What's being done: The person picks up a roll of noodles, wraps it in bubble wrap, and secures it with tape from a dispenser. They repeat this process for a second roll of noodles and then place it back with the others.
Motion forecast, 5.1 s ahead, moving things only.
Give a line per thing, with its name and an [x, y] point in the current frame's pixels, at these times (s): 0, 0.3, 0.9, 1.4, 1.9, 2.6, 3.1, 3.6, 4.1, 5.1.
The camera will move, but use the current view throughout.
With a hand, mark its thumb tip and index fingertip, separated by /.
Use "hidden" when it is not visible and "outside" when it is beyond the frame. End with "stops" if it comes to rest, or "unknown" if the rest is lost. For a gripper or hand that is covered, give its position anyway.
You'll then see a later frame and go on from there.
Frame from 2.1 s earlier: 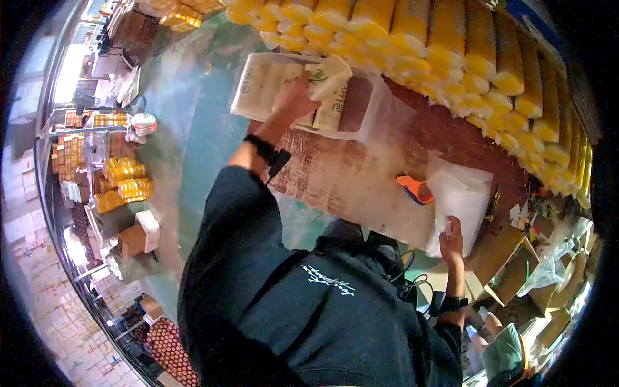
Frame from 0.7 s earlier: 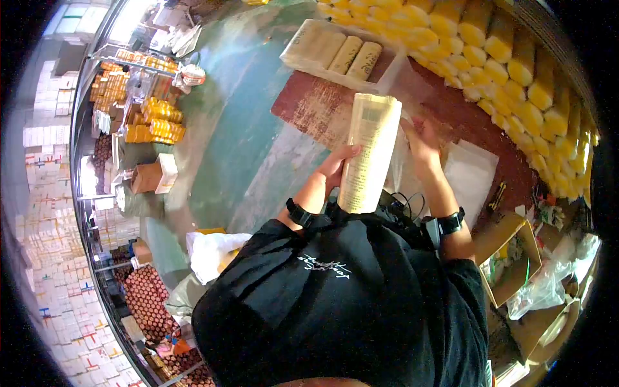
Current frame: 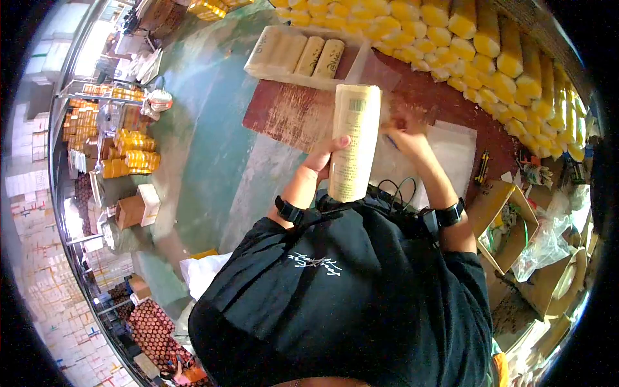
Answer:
paper-wrapped noodle roll: [354, 142] [350, 136] [332, 143] [328, 150] [323, 141] [347, 144] [332, 150] [331, 147] [332, 143] [346, 144]
clear bubble wrap bag: [404, 114] [400, 117] [376, 98] [349, 107] [358, 84] [349, 122] [342, 138] [339, 144] [340, 144] [350, 138]
left hand: [346, 138]/[360, 135] [347, 137]/[357, 126] [325, 157]/[341, 129] [330, 162]/[335, 133] [331, 141]/[329, 116] [308, 124]/[331, 137] [330, 139]/[339, 132] [325, 143]/[334, 137] [329, 143]/[336, 142] [334, 135]/[337, 134]
right hand: [386, 126]/[390, 118] [392, 114]/[387, 120] [351, 124]/[347, 109] [372, 102]/[372, 107] [359, 122]/[364, 127] [353, 124]/[345, 127] [342, 149]/[334, 153] [343, 155]/[337, 158] [349, 148]/[345, 153] [370, 152]/[367, 142]

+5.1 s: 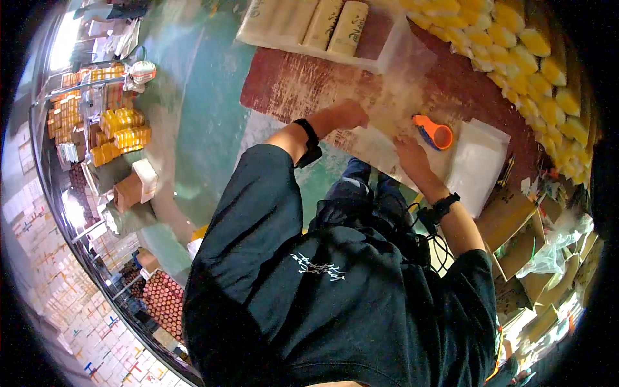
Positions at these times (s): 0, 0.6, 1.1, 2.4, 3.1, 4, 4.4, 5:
paper-wrapped noodle roll: [372, 137] [368, 140] [372, 145] [369, 120] [371, 125] [364, 131] [364, 127] [360, 118]
clear bubble wrap bag: [377, 131] [370, 137] [374, 145] [369, 120] [369, 127] [362, 133] [362, 129] [359, 119]
orange and blue tape dispenser: [433, 133] [433, 133] [433, 133] [433, 133] [433, 132] [403, 123] [405, 130] [398, 124]
left hand: [358, 125]/[361, 123] [342, 140]/[347, 133] [360, 140]/[364, 124] [383, 133]/[365, 122] [384, 132]/[381, 102] [385, 140]/[385, 121] [383, 135]/[390, 105] [377, 126]/[380, 95]
right hand: [400, 151]/[397, 139] [393, 152]/[398, 144] [396, 154]/[399, 142] [382, 144]/[391, 137] [420, 141]/[440, 127] [398, 121]/[410, 133] [401, 128]/[410, 143] [393, 120]/[402, 136]

